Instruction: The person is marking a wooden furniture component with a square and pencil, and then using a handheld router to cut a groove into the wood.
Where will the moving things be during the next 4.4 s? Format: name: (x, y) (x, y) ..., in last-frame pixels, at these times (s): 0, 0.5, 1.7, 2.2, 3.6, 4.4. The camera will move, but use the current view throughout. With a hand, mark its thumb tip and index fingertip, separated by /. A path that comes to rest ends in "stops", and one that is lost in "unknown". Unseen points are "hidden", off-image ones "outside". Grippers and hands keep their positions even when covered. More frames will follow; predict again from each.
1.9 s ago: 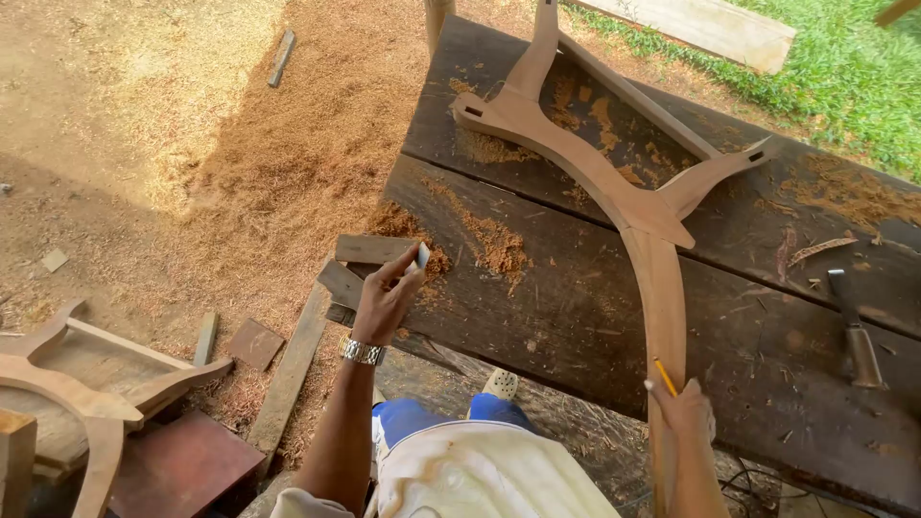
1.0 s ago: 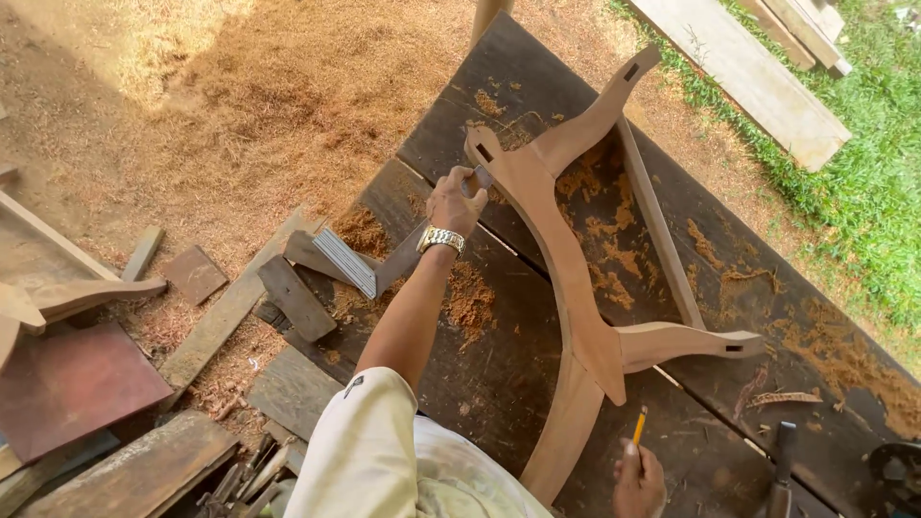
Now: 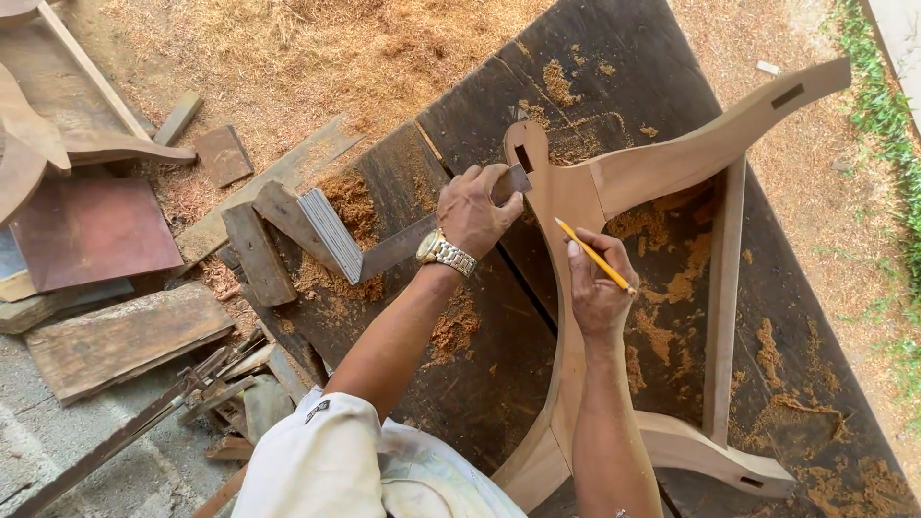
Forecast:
metal try square: (387, 253) (388, 250) (389, 251) (391, 253) (398, 268) (407, 284)
yellow pencil: (594, 256) (579, 228) (566, 211) (566, 211) (571, 218) (578, 233)
left hand: (518, 198)/(504, 169) (518, 195)/(503, 170) (519, 194)/(504, 170) (522, 196)/(507, 172) (529, 205)/(511, 183) (535, 219)/(519, 196)
right hand: (576, 243)/(582, 233) (561, 215)/(565, 206) (551, 198)/(549, 188) (552, 201)/(550, 190) (556, 209)/(553, 199) (561, 223)/(560, 212)

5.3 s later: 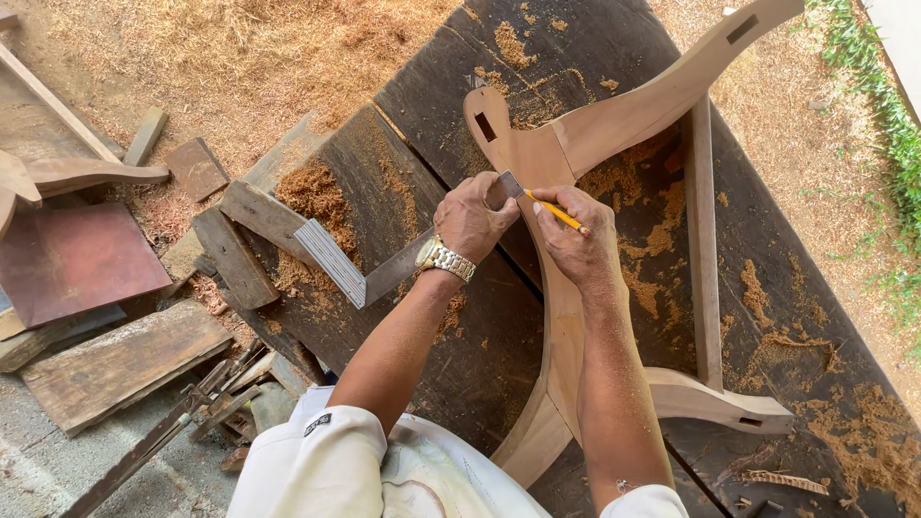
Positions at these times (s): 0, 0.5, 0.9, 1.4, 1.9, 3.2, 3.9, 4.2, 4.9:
metal try square: (389, 273) (392, 278) (395, 282) (399, 289) (403, 296) (408, 312) stops
yellow pencil: (555, 211) (560, 221) (564, 230) (569, 245) (575, 258) (582, 294) (585, 316) (587, 320) (585, 325)
left hand: (516, 202)/(496, 184) (520, 211)/(501, 190) (524, 219)/(506, 201) (531, 230)/(513, 210) (536, 244)/(521, 221) (545, 277)/(532, 256) (546, 294)/(536, 270) (546, 297)/(537, 273) (545, 300)/(536, 279)
right hand: (538, 204)/(535, 193) (544, 213)/(542, 202) (548, 224)/(545, 213) (553, 236)/(552, 227) (559, 251)/(558, 240) (569, 286)/(568, 278) (573, 307)/(571, 298) (573, 309)/(572, 301) (572, 315)/(571, 307)

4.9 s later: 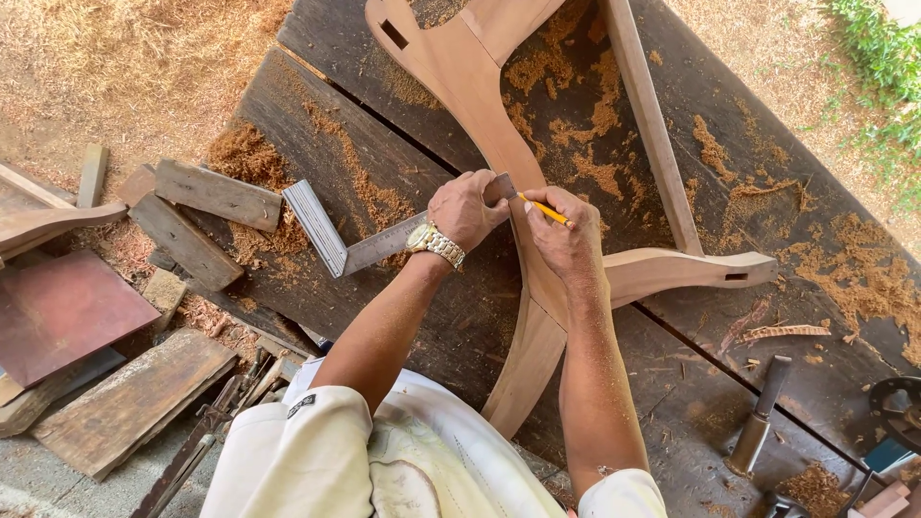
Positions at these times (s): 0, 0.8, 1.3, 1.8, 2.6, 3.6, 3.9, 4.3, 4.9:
metal try square: (373, 249) (377, 258) (380, 264) (383, 269) (385, 275) stops
yellow pencil: (544, 210) (548, 223) (552, 234) (555, 245) (557, 258) stops
left hand: (505, 204)/(492, 187) (509, 215)/(497, 197) (512, 226)/(501, 207) (515, 235)/(503, 218) (517, 246)/(506, 230) stops
right hand: (529, 203)/(527, 196) (534, 217)/(533, 210) (537, 227)/(535, 219) (541, 239)/(539, 231) (544, 252)/(541, 244) stops

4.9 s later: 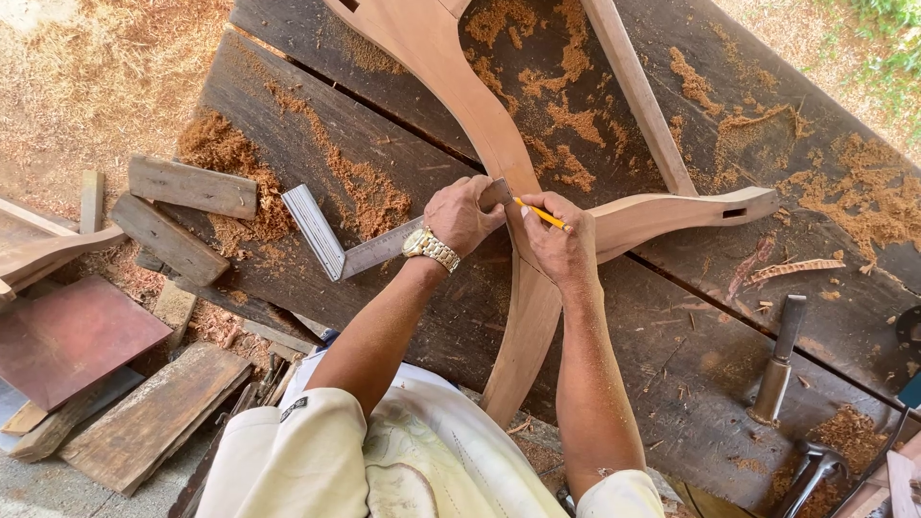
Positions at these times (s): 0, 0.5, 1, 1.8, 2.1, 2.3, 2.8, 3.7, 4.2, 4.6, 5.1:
metal try square: (368, 253) (369, 254) (368, 255) (372, 259) (373, 263) (373, 265) (377, 270) (381, 279) stops
yellow pencil: (541, 214) (540, 215) (540, 217) (542, 224) (543, 229) (544, 232) (547, 240) (552, 258) (554, 268) stops
left hand: (502, 209)/(489, 192) (501, 211)/(490, 195) (502, 211)/(489, 196) (504, 220)/(493, 201) (506, 225)/(494, 207) (506, 226)/(494, 208) (509, 234)/(498, 216) (512, 248)/(503, 228) (515, 255)/(507, 235) stops
right hand: (526, 208)/(524, 200) (525, 210)/(524, 201) (525, 209)/(527, 205) (528, 218)/(528, 213) (530, 223)/(532, 219) (530, 224)/(532, 220) (531, 232)/(533, 227) (536, 249)/(539, 246) (539, 259)/(541, 254) (541, 264)/(541, 260) (545, 265)/(545, 261)

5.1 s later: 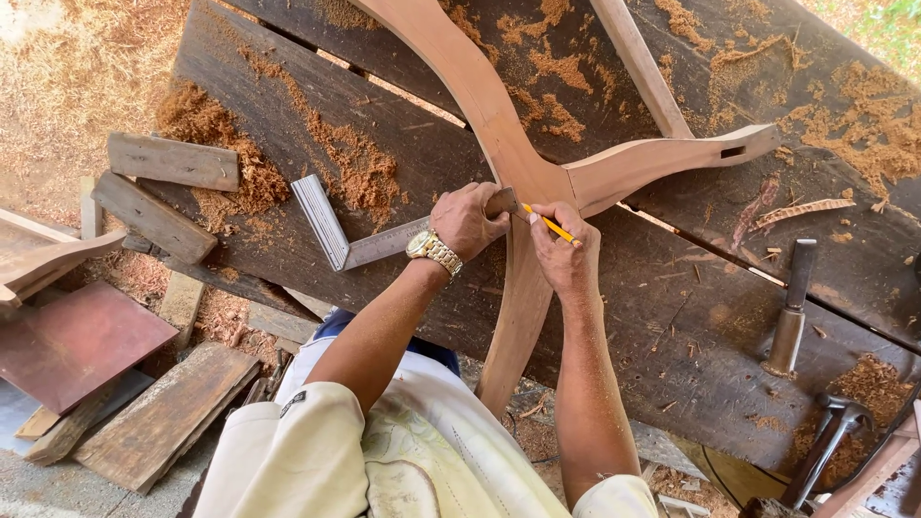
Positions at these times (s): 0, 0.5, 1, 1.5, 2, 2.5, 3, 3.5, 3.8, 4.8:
yellow pencil: (550, 224) (551, 232) (549, 231) (549, 232) (550, 233) (544, 223) (546, 227) (547, 235) (547, 239) (547, 247)
left hand: (506, 218)/(498, 198) (510, 222)/(500, 202) (510, 223)/(500, 201) (510, 222)/(499, 201) (509, 222)/(498, 204) (509, 223)/(499, 203) (508, 222)/(499, 203) (510, 226)/(502, 204) (509, 228)/(502, 209) (509, 235)/(502, 217)
right hand: (536, 216)/(537, 213) (539, 224)/(538, 220) (536, 223)/(537, 218) (537, 224)/(536, 218) (536, 223)/(537, 218) (533, 214)/(533, 209) (535, 218)/(535, 214) (535, 227)/(536, 221) (535, 230)/(535, 226) (536, 239)/(536, 233)

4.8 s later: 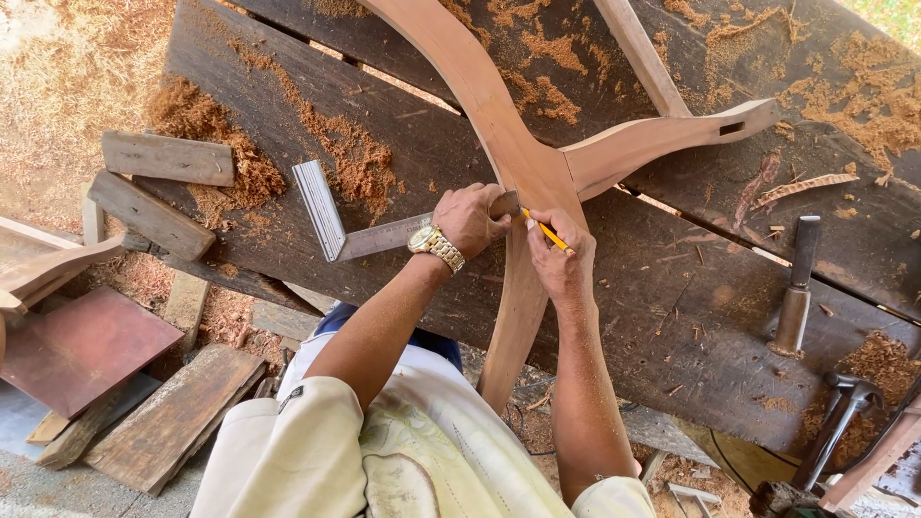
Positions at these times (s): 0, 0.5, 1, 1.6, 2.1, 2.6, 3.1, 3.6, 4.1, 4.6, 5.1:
yellow pencil: (545, 230) (546, 233) (548, 236) (546, 234) (545, 231) (546, 232) (547, 240) (547, 245) (547, 253) (548, 259) (547, 267)
left hand: (508, 220)/(500, 203) (508, 221)/(502, 202) (509, 221)/(500, 202) (507, 220)/(500, 201) (506, 216)/(500, 197) (508, 221)/(502, 202) (506, 227)/(503, 204) (507, 229)/(504, 206) (507, 236)/(504, 213) (506, 239)/(503, 220) (507, 247)/(505, 226)
right hand: (534, 222)/(535, 217) (535, 225)/(536, 221) (535, 226)/(537, 220) (535, 227)/(539, 219) (533, 221)/(539, 215) (532, 222)/(538, 216) (532, 231)/(537, 224) (533, 239)/(536, 229) (534, 244)/(537, 236) (535, 249)/(537, 242) (534, 256)/(536, 250)

